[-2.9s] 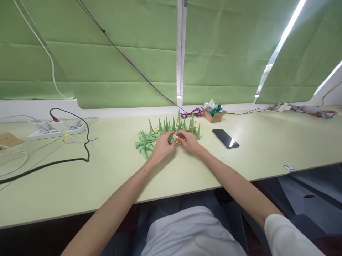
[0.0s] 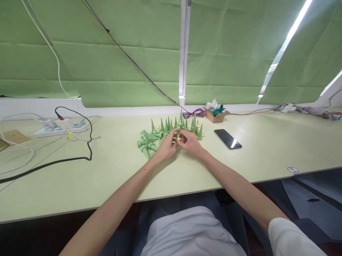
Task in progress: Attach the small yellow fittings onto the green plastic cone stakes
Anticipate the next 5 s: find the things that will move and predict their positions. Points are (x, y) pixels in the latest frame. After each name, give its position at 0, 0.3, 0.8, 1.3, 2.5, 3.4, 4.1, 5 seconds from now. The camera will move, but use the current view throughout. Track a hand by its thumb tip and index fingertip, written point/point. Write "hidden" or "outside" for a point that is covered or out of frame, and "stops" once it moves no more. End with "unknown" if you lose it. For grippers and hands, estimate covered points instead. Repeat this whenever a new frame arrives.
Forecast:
green plastic cone stake: (176, 136) (176, 136) (176, 136) (176, 137) (176, 135) (186, 133) (195, 134) (196, 135)
small yellow fitting: (178, 139) (178, 139) (178, 140) (177, 140) hidden hidden (196, 140) (196, 140)
left hand: (177, 143)/(182, 130) (176, 144)/(181, 130) (175, 144)/(181, 131) (175, 145)/(180, 131) (179, 142)/(180, 128) (183, 143)/(182, 132) (181, 143)/(181, 145) (176, 140)/(177, 141)
right hand: (178, 140)/(181, 140) (177, 140)/(180, 141) (177, 140)/(180, 141) (177, 141)/(180, 142) (176, 137)/(180, 138) (188, 127)/(194, 133) (194, 127)/(201, 133) (195, 129)/(196, 132)

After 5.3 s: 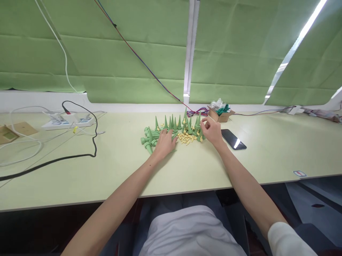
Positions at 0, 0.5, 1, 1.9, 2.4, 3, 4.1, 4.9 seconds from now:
green plastic cone stake: hidden hidden hidden hidden hidden (175, 129) (185, 147) (182, 151)
left hand: (176, 137)/(174, 132) (176, 139)/(174, 134) (176, 139)/(173, 136) (176, 138)/(174, 138) (173, 133)/(175, 125) (179, 129)/(178, 126) (185, 138)/(183, 140) (183, 141)/(182, 144)
right hand: (201, 123)/(201, 124) (195, 132)/(191, 131) (198, 136)/(193, 135) (197, 137)/(191, 135) (192, 137)/(187, 134) (192, 139)/(187, 137) (192, 141)/(189, 141) (189, 137)/(186, 140)

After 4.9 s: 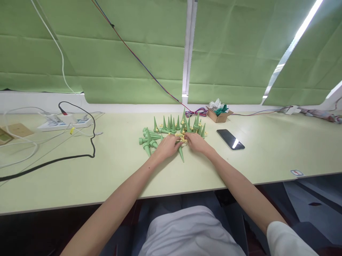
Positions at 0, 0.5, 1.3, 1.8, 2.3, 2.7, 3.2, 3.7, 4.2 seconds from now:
left hand: (182, 141)/(180, 145) (180, 139)/(182, 139) (178, 136)/(180, 139) (178, 137)/(181, 140) (179, 138)/(179, 140) (179, 140)/(176, 147) (179, 137)/(178, 142) (178, 135)/(178, 138) (178, 134)/(178, 138)

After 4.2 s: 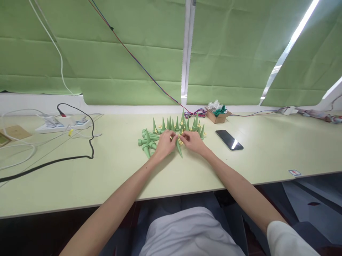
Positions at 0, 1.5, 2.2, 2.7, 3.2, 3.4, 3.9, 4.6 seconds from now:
green plastic cone stake: (179, 148) (178, 145) (177, 136) (178, 132) (181, 137) (182, 138) (181, 132) (179, 132)
small yellow fitting: (180, 136) (182, 134) stops
left hand: (177, 135)/(177, 139) (180, 134)/(179, 138) (176, 127)/(174, 132) (177, 126)/(179, 143) (182, 131)/(181, 141) (183, 134)/(180, 143) (182, 138)/(182, 138) (179, 137)/(184, 134)
right hand: (180, 137)/(183, 142) (180, 136)/(185, 140) (181, 130)/(186, 136) stops

